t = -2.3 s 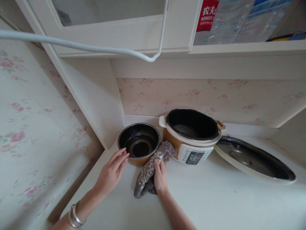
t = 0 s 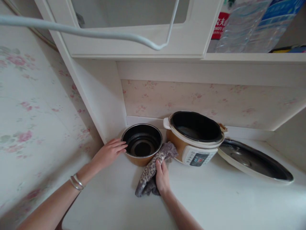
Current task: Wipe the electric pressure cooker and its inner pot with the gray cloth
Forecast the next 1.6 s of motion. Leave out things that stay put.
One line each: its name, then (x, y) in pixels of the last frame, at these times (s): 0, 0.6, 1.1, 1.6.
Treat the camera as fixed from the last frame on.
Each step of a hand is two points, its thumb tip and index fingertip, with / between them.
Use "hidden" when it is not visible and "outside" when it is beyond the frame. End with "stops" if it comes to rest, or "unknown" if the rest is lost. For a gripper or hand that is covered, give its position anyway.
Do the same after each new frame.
gray patterned cloth: hidden (144, 179) (159, 187) (215, 197)
left hand: (125, 151)/(128, 146) (133, 158)/(134, 152) (145, 184)/(149, 174) (174, 191)/(178, 189)

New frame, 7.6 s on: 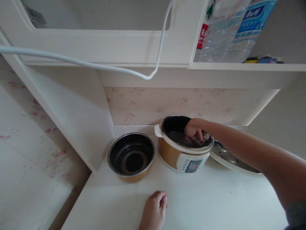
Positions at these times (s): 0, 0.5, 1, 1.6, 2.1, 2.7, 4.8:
gray patterned cloth: hidden (175, 124) (180, 130) (187, 138) (229, 135) (251, 229) (222, 222)
left hand: (164, 195)/(169, 200) (165, 195)/(169, 199) (165, 195)/(169, 200) (167, 195)/(169, 199) (180, 194)/(179, 193) (224, 203)/(220, 198) unknown

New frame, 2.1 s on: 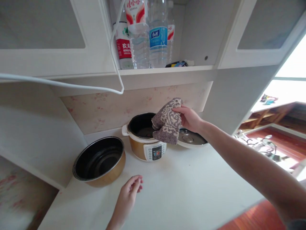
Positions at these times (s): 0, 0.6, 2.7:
gray patterned cloth: (168, 121) (186, 184) (177, 189)
left hand: (140, 179)/(143, 179) (163, 171)/(165, 169) unknown
right hand: (172, 111)/(172, 109) (189, 165)/(183, 160) (184, 177)/(179, 174)

